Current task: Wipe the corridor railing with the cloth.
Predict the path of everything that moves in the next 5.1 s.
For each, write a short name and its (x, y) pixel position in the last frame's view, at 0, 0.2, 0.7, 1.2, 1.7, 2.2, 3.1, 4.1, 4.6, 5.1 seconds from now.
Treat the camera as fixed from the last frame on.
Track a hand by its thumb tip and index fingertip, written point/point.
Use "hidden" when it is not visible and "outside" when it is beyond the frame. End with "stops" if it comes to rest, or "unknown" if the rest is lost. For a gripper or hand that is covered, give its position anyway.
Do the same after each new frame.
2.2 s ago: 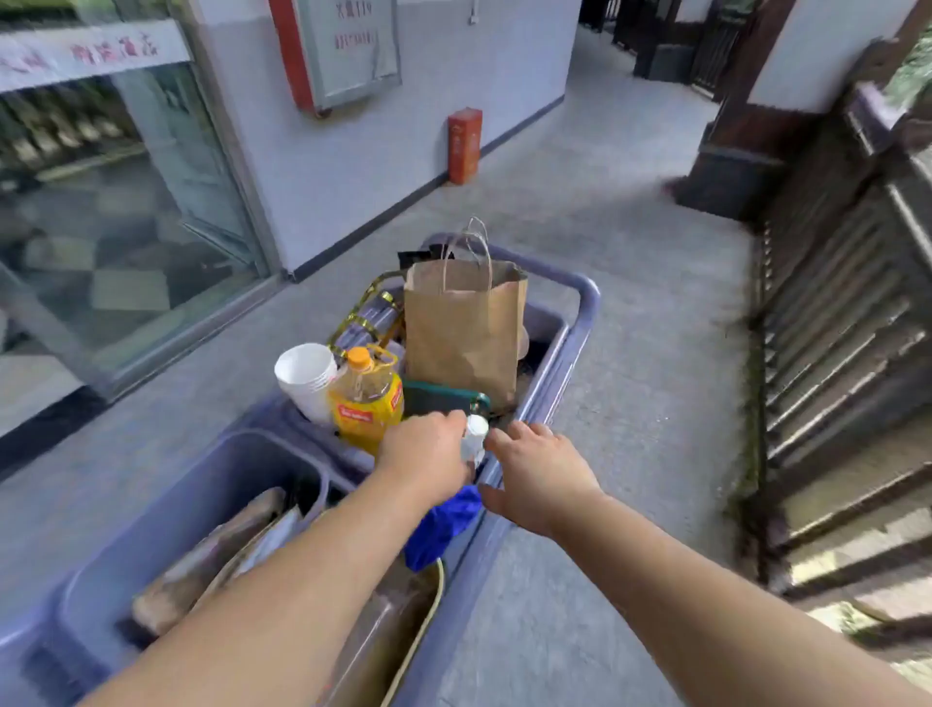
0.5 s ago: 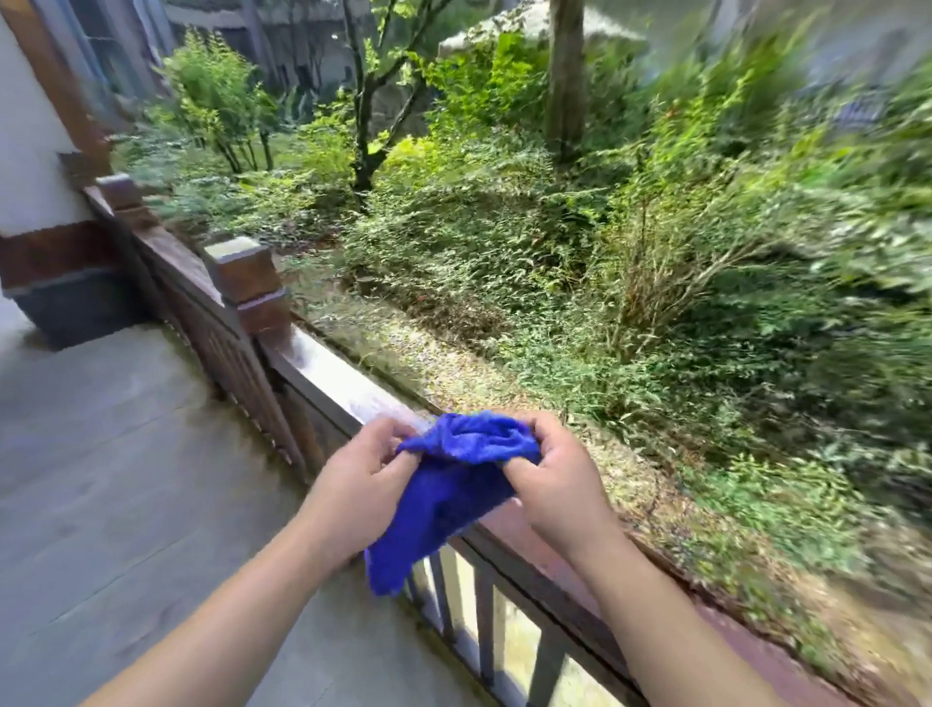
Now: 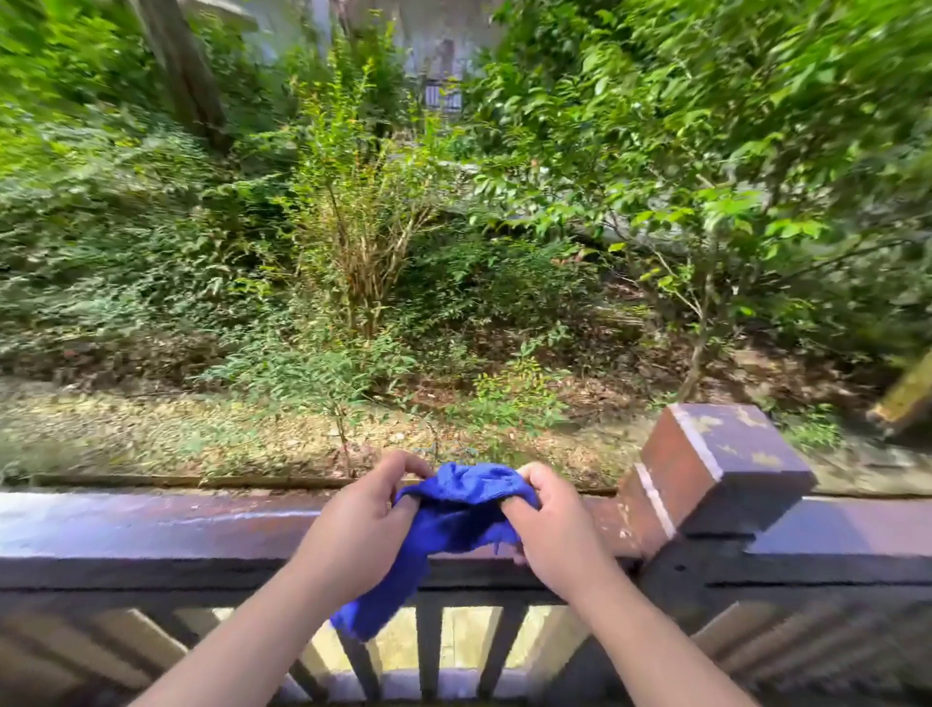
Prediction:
blue cloth: (444, 518) (504, 564) (578, 523) (569, 530) (497, 538) (329, 533) (403, 513) (366, 519) (211, 520) (50, 523)
left hand: (408, 496)/(425, 476) (491, 529)/(506, 514) (566, 527)/(563, 490) (579, 535)/(568, 515) (499, 532)/(490, 525) (322, 538)/(330, 527) (465, 536)/(475, 531) (347, 560)/(382, 542) (182, 546)/(225, 529) (29, 543)/(74, 523)
right hand: (506, 501)/(510, 505) (582, 548)/(573, 539) (595, 527)/(602, 491) (583, 546)/(586, 485) (513, 567)/(530, 477) (378, 577)/(402, 482) (514, 580)/(539, 485) (388, 577)/(414, 483) (294, 576)/(333, 490) (291, 574)/(333, 489)

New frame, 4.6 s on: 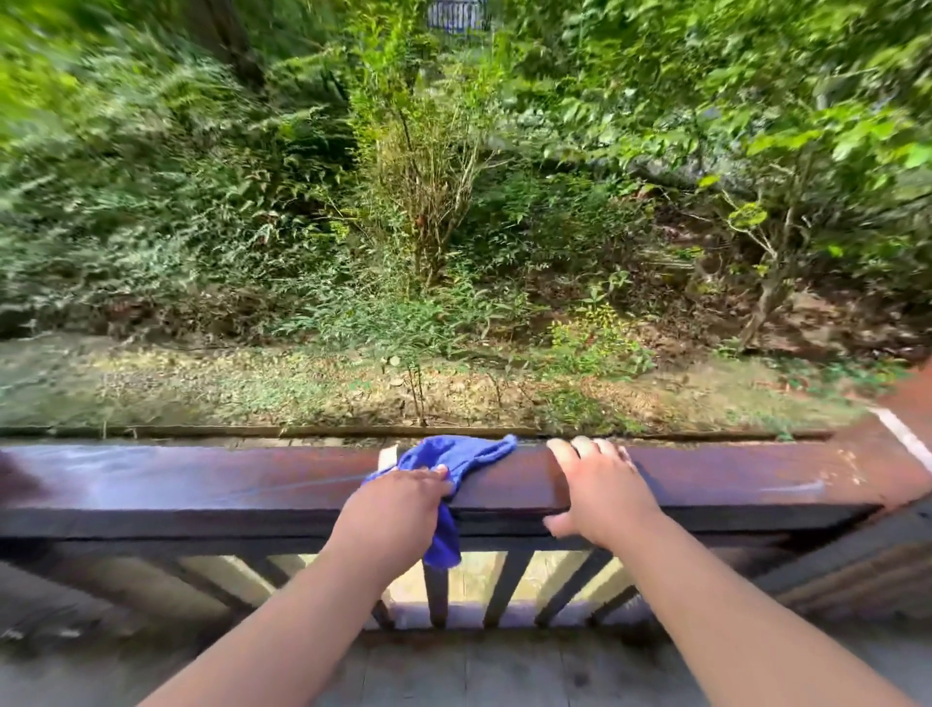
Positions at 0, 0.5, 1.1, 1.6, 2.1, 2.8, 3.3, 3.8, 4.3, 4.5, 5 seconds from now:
blue cloth: (444, 469) (291, 473) (297, 475) (265, 473) outside outside outside outside outside outside outside
left hand: (428, 495)/(455, 478) (281, 492)/(308, 473) (281, 491)/(306, 478) (242, 491)/(278, 470) outside/(19, 465) outside/(5, 474) outside outside outside outside outside
right hand: (541, 524)/(552, 439) (537, 522)/(551, 438) (340, 530)/(361, 435) (341, 520)/(352, 440) (214, 535)/(274, 446) (72, 523)/(107, 440) outside outside outside outside outside

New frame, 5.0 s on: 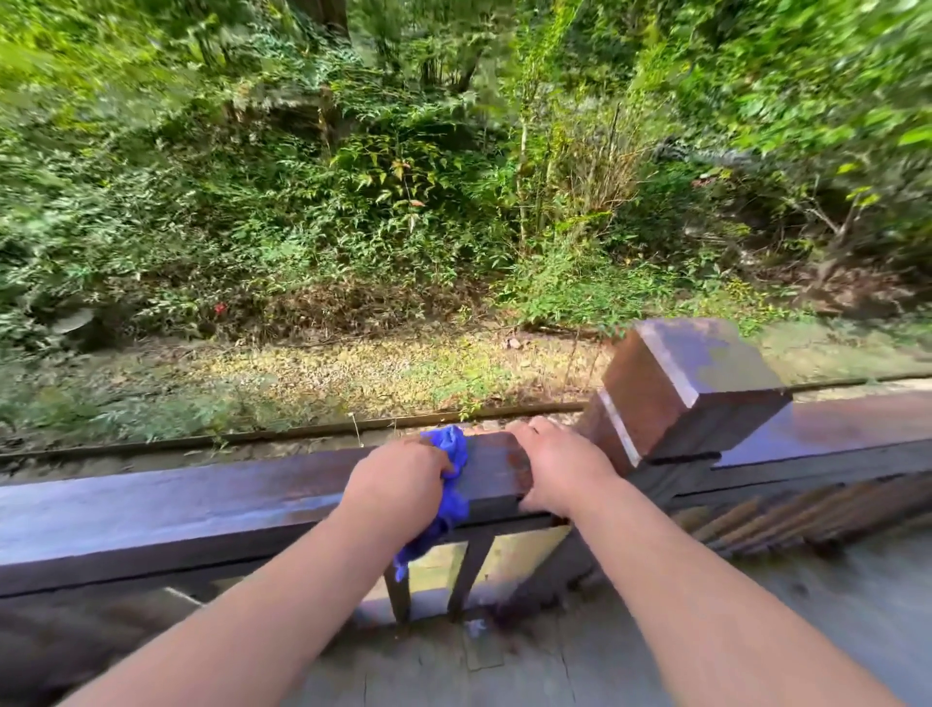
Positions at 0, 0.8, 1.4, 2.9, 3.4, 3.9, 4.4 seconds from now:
blue cloth: (446, 481) (292, 503) (401, 475) (127, 523) (46, 536) (37, 534) outside
left hand: (434, 467)/(451, 461) (264, 494)/(297, 482) (390, 473)/(405, 471) (100, 528)/(145, 509) (9, 534)/(62, 514) outside/(45, 526) outside
right hand: (516, 512)/(511, 431) (359, 535)/(368, 436) (484, 514)/(498, 417) (242, 548)/(247, 459) (153, 581)/(168, 476) (130, 563)/(154, 462) outside/(1, 479)

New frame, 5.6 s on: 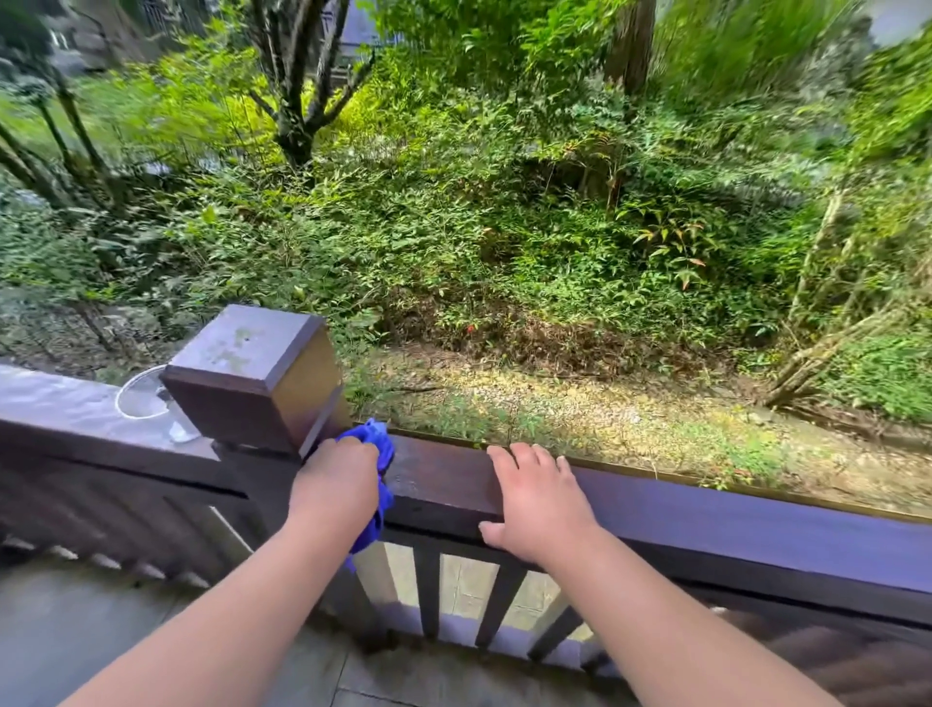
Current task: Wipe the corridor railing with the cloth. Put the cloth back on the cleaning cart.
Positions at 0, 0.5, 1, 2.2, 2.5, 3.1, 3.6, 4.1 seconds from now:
blue cloth: (377, 466) (523, 499) (904, 496) outside hidden hidden hidden hidden
left hand: (354, 471)/(366, 474) (509, 488)/(529, 482) (922, 461)/(903, 463) outside unknown
right hand: (479, 521)/(493, 439) (554, 538)/(564, 453) (896, 510)/(916, 432) unknown

